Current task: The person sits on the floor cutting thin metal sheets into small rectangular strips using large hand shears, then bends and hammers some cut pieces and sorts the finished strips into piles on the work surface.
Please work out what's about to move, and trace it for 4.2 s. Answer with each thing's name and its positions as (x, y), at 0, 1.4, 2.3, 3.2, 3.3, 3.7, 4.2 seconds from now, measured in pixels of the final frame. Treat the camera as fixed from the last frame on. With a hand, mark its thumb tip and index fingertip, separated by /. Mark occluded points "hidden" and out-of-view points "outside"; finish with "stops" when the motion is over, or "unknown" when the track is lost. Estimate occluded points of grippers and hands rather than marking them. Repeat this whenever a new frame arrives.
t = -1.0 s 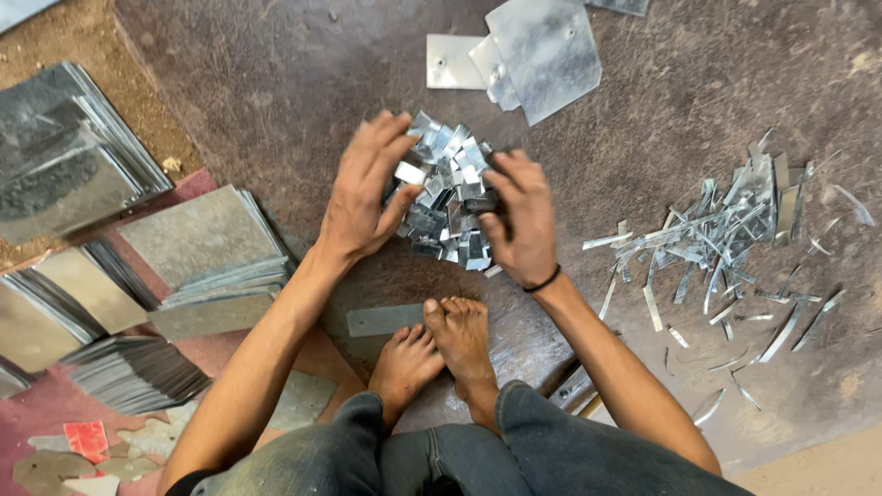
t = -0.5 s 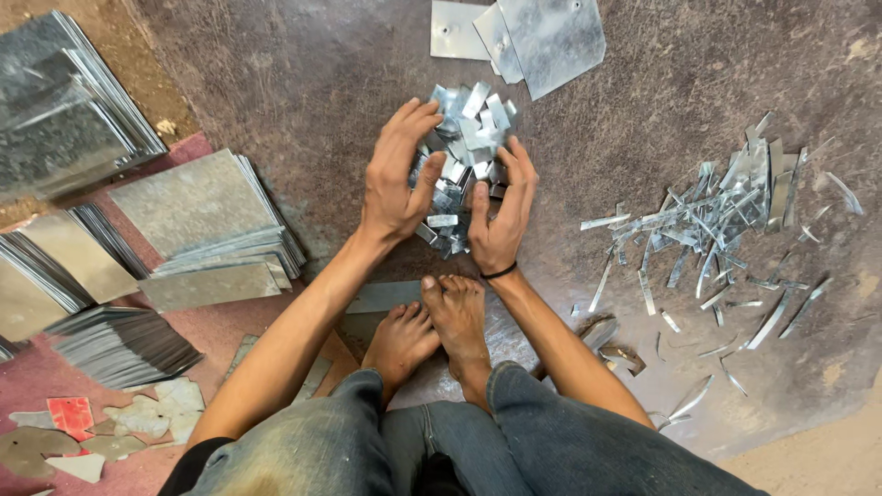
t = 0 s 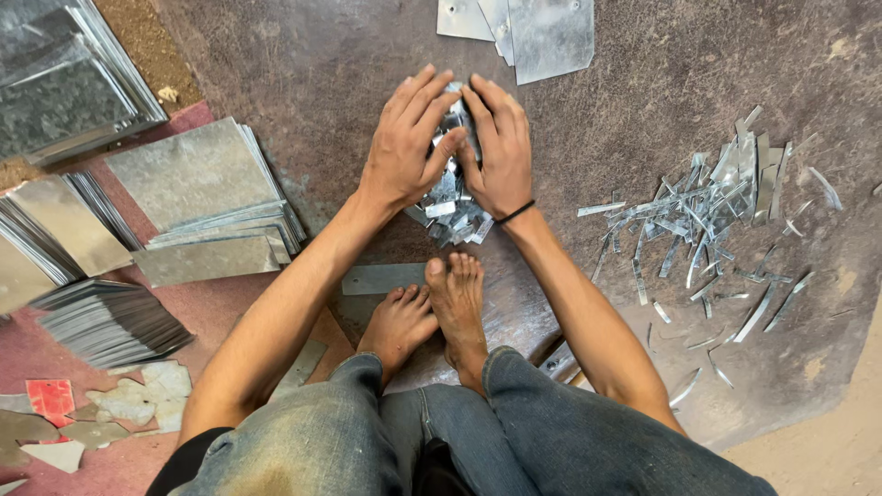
pile of small cut metal pieces: (453, 172) (457, 217) (366, 145) stops
left hand: (465, 133)/(455, 91) (452, 217)/(446, 179) (386, 181)/(369, 132) (380, 203)/(370, 175) (361, 203)/(346, 162) (373, 197)/(364, 170) (356, 211)/(337, 154)
right hand: (456, 135)/(468, 88) (469, 259)/(487, 170) (468, 226)/(477, 168) (408, 201)/(406, 162) (432, 169)/(433, 129) (459, 159)/(459, 108) (415, 191)/(436, 127)

